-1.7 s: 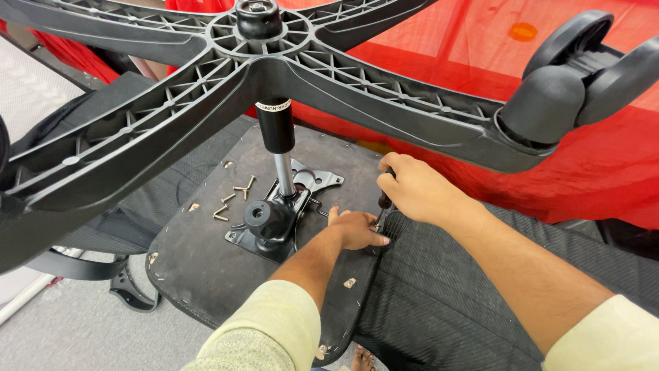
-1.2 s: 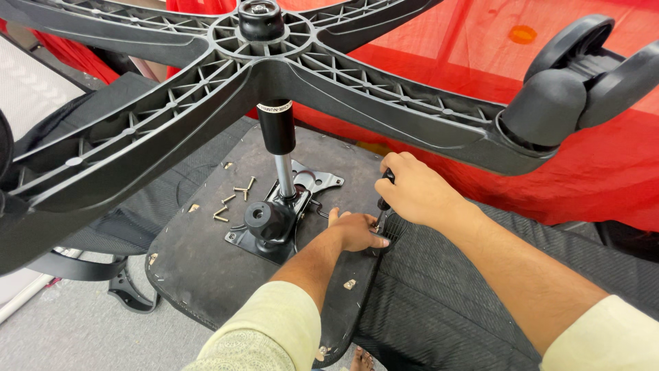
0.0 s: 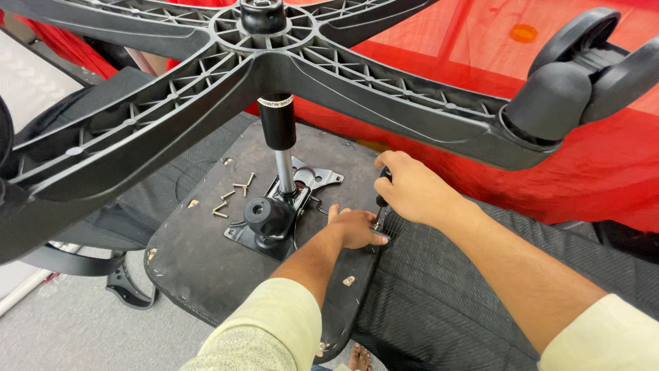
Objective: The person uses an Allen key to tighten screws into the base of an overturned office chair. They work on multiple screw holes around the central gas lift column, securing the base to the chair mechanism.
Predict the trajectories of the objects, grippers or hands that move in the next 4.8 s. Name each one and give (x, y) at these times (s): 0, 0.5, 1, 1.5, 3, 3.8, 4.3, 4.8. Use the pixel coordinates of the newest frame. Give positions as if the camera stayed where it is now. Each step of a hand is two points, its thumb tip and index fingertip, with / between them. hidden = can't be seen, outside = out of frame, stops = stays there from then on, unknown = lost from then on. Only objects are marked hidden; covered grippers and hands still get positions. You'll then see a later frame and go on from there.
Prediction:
right hand: (381, 178)/(377, 159) (380, 176)/(385, 161) (380, 180)/(394, 174) (373, 177)/(380, 173) (379, 182)/(382, 174) (378, 177)/(376, 155) (379, 175)/(379, 151) (375, 181)/(375, 162)

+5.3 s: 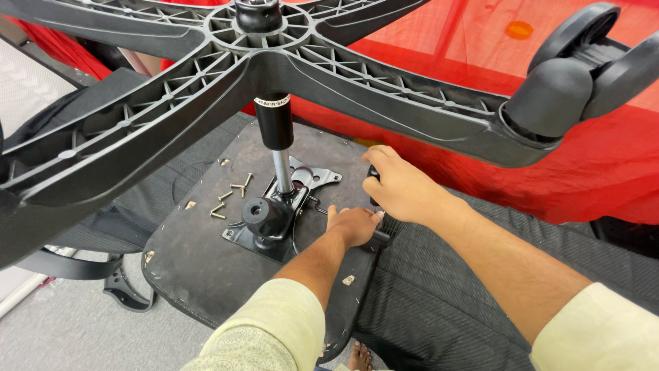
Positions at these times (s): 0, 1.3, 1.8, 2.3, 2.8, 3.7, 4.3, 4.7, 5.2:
left hand: (381, 213)/(375, 225) (375, 221)/(370, 219) (376, 223)/(372, 222) stops
right hand: (367, 178)/(362, 155) (370, 175)/(370, 162) (373, 171)/(370, 155) (379, 170)/(382, 150) (374, 167)/(379, 158) (375, 171)/(380, 161) (375, 169)/(378, 161) (375, 171)/(377, 152) (371, 167)/(372, 150)

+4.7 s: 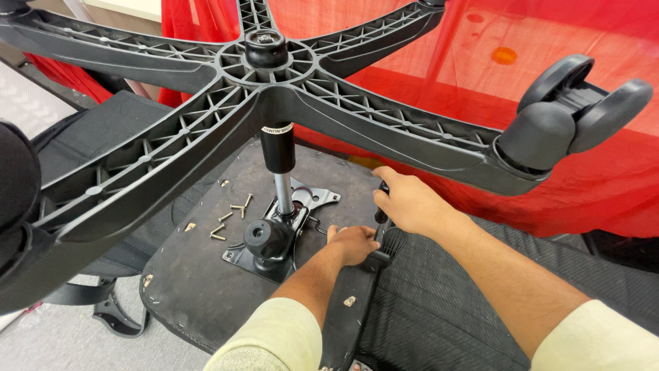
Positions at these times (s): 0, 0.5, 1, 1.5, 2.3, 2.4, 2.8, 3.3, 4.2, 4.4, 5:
right hand: (377, 192)/(379, 172) (374, 188)/(373, 171) (380, 196)/(383, 181) (378, 195)/(391, 195) (379, 197)/(377, 181) (376, 196)/(383, 191) (383, 195)/(379, 178) (383, 200)/(382, 183) (380, 199)/(393, 198) (381, 201)/(380, 183) (382, 199)/(383, 183)

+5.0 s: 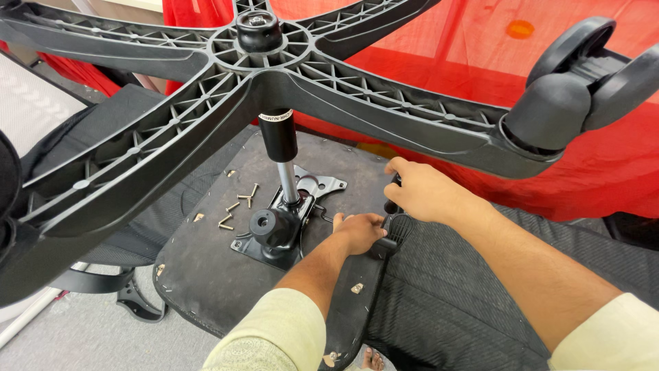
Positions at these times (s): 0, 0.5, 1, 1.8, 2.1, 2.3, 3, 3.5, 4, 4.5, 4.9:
right hand: (388, 186)/(390, 170) (386, 186)/(389, 175) (387, 184)/(395, 174) (386, 178)/(394, 176) (386, 179)/(393, 167) (388, 182)/(384, 171) (387, 180)/(399, 180) (387, 178)/(391, 177) (390, 186)/(393, 176) (393, 187)/(390, 173) (385, 187)/(390, 179)

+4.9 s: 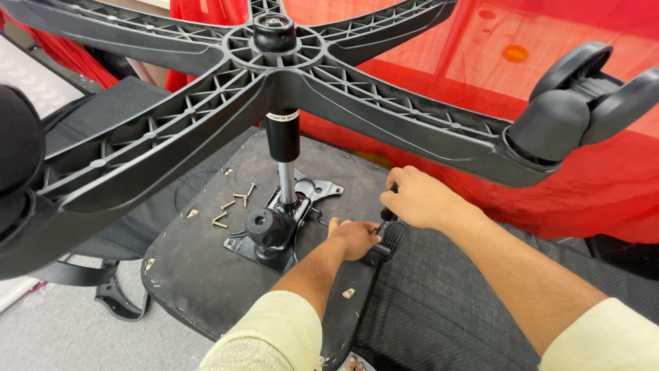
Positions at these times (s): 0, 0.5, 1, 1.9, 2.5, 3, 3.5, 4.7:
left hand: (378, 238)/(383, 232) (379, 237)/(376, 227) (378, 238)/(378, 230) (390, 249)/(377, 230) (398, 257)/(377, 212) (396, 260)/(377, 212) unknown
right hand: (384, 194)/(388, 186) (387, 191)/(398, 187) (384, 194)/(403, 191) (387, 192)/(390, 183) (383, 183)/(386, 180) (388, 187)/(389, 180) (382, 187)/(385, 184) (381, 189)/(394, 185)

